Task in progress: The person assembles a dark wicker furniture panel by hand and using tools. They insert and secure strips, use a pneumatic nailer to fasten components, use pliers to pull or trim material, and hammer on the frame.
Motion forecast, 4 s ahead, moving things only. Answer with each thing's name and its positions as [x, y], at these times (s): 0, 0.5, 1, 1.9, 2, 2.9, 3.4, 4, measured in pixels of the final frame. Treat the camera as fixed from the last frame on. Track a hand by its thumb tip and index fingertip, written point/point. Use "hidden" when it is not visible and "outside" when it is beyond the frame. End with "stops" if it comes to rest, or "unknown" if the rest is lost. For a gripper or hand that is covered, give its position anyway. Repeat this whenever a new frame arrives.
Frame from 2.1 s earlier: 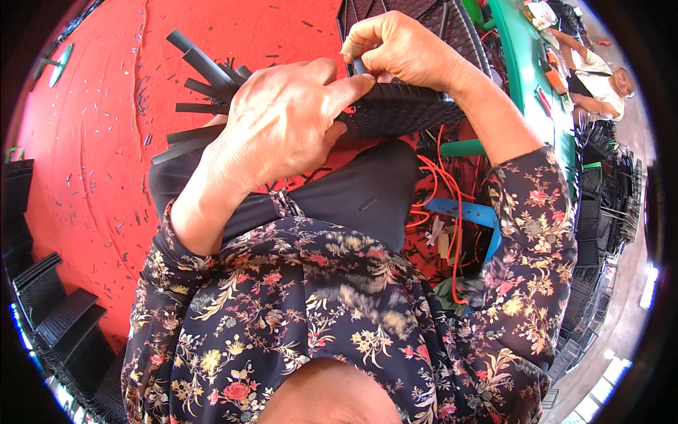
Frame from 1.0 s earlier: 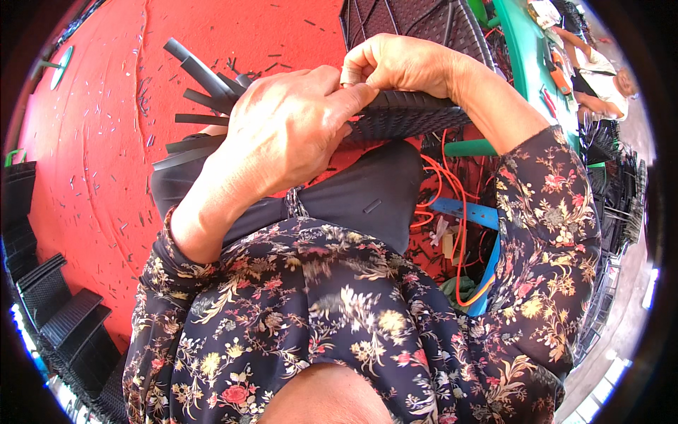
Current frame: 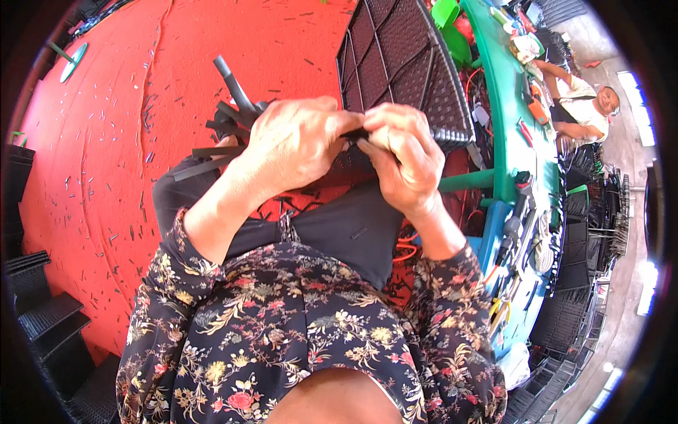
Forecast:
dark wicker furniture panel: [381, 101] [374, 125] [366, 136] [390, 148] [400, 141] [360, 131] [364, 127] [364, 122]
gray pneumatic nailer: [519, 207] [519, 207] [519, 207] [519, 207] [519, 207] [530, 203] [493, 182] [444, 167]
left hand: [339, 142]/[349, 123] [334, 143]/[331, 124] [337, 139]/[324, 120] [346, 125]/[346, 112] [349, 123]/[348, 109] [324, 123]/[325, 113] [338, 120]/[336, 112] [352, 131]/[353, 116]
right hand: [361, 141]/[372, 140] [368, 152]/[384, 160] [336, 90]/[347, 89] [446, 113]/[458, 111] [493, 153]/[505, 153] [530, 195]/[529, 200] [494, 215]/[487, 181] [440, 235]/[435, 201]

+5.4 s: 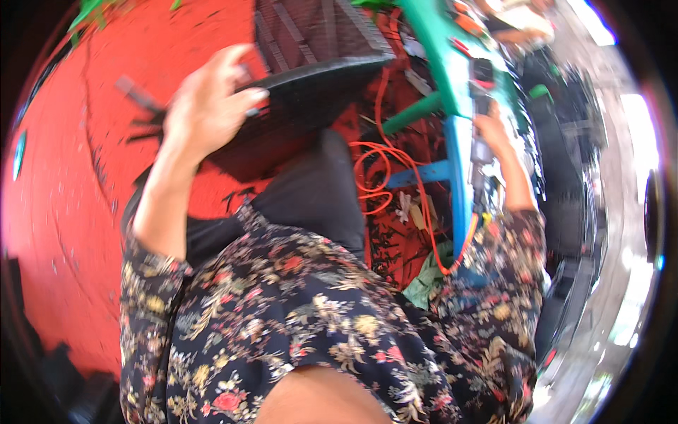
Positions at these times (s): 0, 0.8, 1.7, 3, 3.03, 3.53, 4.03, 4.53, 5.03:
dark wicker furniture panel: [302, 95] [293, 86] [274, 83] [258, 88] [256, 88] [260, 118] [257, 99] [248, 104] [249, 105]
gray pneumatic nailer: [484, 106] [470, 113] stops
yellow-handled snips: [511, 220] [511, 220] [476, 139] [506, 213] [506, 213] [504, 220] [491, 251] [491, 251] hidden
dark wicker strip: hidden hidden hidden hidden hidden [237, 87] [277, 64] [262, 44] [281, 24]
left hand: [255, 93]/[244, 51] [193, 75]/[194, 42] [222, 64]/[224, 51] [231, 87]/[238, 26] [227, 82]/[236, 23] [186, 112]/[201, 40] [236, 111]/[224, 30] [237, 90]/[237, 87] [274, 102]/[253, 94]
right hand: [470, 114]/[483, 102] [513, 216]/[518, 215] [464, 147]/[480, 113] [503, 192]/[519, 190] [502, 193]/[518, 188] [227, 102]/[220, 86] [266, 82]/[273, 76] [259, 49]/[256, 50] [291, 38]/[290, 41]

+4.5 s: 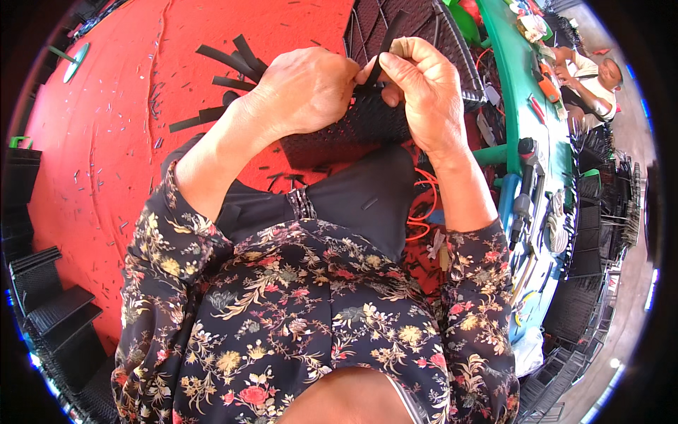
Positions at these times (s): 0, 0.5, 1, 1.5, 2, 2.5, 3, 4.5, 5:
dark wicker furniture panel: [369, 104] [379, 107] [405, 109] [405, 112] [403, 104] [408, 102] [405, 106] [383, 75] [393, 61]
dark wicker strip: [383, 51] [413, 42] [376, 63] [366, 62] [372, 74] [371, 75] [373, 86] [350, 88] [376, 108]
left hand: [342, 84]/[341, 81] [374, 108]/[357, 94] [377, 108]/[361, 96] [368, 100]/[384, 88] [354, 118]/[380, 88] [350, 124]/[381, 90] [349, 124]/[378, 97] [340, 91]/[353, 73] [361, 84]/[359, 79]
right hand: [381, 55]/[376, 54] [419, 59]/[417, 61] [361, 35]/[360, 40] [357, 57]/[348, 48] [377, 69]/[366, 75] [358, 83]/[345, 82] [369, 110]/[343, 107] [360, 96]/[364, 82] [374, 103]/[381, 97]

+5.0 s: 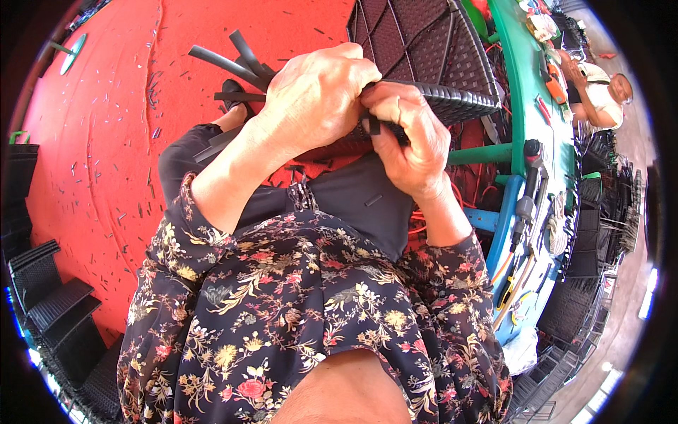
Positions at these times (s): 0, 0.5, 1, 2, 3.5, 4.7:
dark wicker furniture panel: [392, 87] [387, 97] [387, 108] [381, 108] [372, 77] [394, 109]
gray pneumatic nailer: [534, 175] [534, 175] [527, 170] [523, 167] [466, 163] [526, 171]
dark wicker strip: [374, 123] [378, 79] [347, 54] hidden hidden hidden
left hand: [361, 92]/[359, 87] [361, 96]/[356, 81] [351, 105]/[351, 84] [335, 102]/[342, 79] [352, 110]/[389, 45] [329, 84]/[336, 41]
right hand: [372, 117]/[379, 113] [384, 61]/[390, 56] [342, 65]/[344, 69] [513, 167]/[518, 171] [467, 252]/[455, 204] [508, 163]/[533, 159]

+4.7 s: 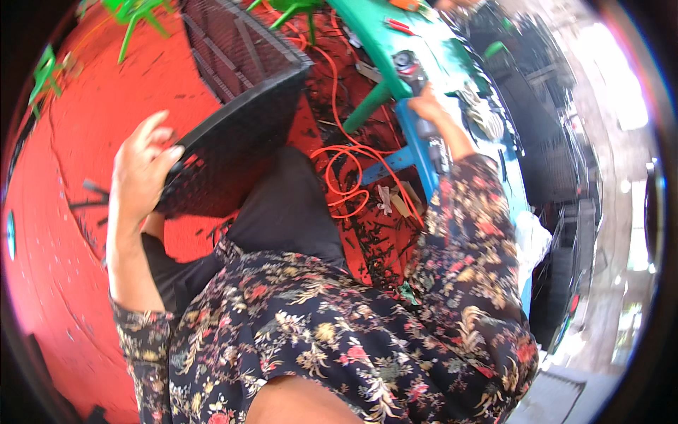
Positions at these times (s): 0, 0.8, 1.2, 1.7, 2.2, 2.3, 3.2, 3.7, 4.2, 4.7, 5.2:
dark wicker furniture panel: [238, 132] [191, 142] [182, 144] [207, 142] [237, 125] [236, 130] [215, 131] [181, 145] [201, 135] [224, 132] [220, 130]
yellow-handled snips: hidden hidden hidden hidden [497, 200] [497, 200] [495, 202] [485, 137] [379, 27] [542, 101] [512, 145]
wooden-handled hammer: hidden [477, 180] [346, 109] [203, 123] [444, 126] [462, 146] [478, 191] stops
dark wicker strip: hidden hidden [166, 120] [194, 108] [171, 104] [163, 107] [121, 125] [144, 125] [156, 119] [145, 115] [144, 114]
left hand: [174, 152]/[163, 115] [141, 132]/[145, 107] [147, 105]/[157, 92] [174, 96]/[183, 84] [160, 103]/[165, 84] [155, 108]/[158, 88] [114, 132]/[117, 105] [145, 134]/[138, 95] [161, 134]/[156, 94] [143, 130]/[144, 92] [143, 129]/[144, 87]
right hand: [403, 100]/[426, 79] [480, 192]/[490, 180] [387, 140]/[386, 102] [306, 128]/[267, 94] [441, 143]/[450, 123] [457, 160]/[465, 144] [499, 219]/[498, 211] [494, 155]/[495, 148] [422, 52]/[423, 51] [547, 121]/[546, 121] [515, 161]/[520, 146]

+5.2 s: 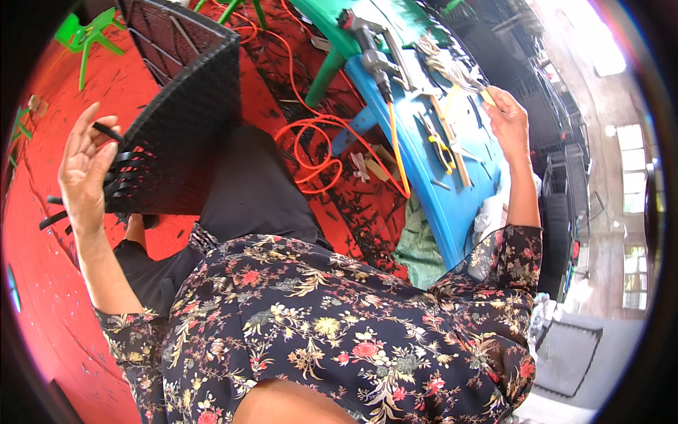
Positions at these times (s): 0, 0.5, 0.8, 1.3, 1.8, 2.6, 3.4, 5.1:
dark wicker furniture panel: [175, 127] [122, 157] [122, 157] [122, 157] [143, 141] [141, 141] [146, 148] [148, 137]
yellow-handled snips: [471, 87] [54, 175] [55, 167] [55, 138] [58, 120] [48, 142] [97, 144] hidden
dark wicker strip: [107, 131] hidden hidden hidden hidden hidden [123, 132] hidden
left hand: [108, 145]/[102, 108] [140, 150]/[142, 132] [127, 122]/[133, 116] [118, 114]/[131, 114] [133, 125]/[130, 118] [120, 116]/[127, 117] [113, 126]/[116, 115] [201, 204]/[194, 186]
right hand: [481, 104]/[483, 88] [140, 89]/[140, 89] [137, 170]/[136, 52] [127, 148]/[128, 74] [154, 71]/[142, 58] [133, 148]/[129, 59] [195, 96]/[174, 81] [135, 132]/[131, 117]

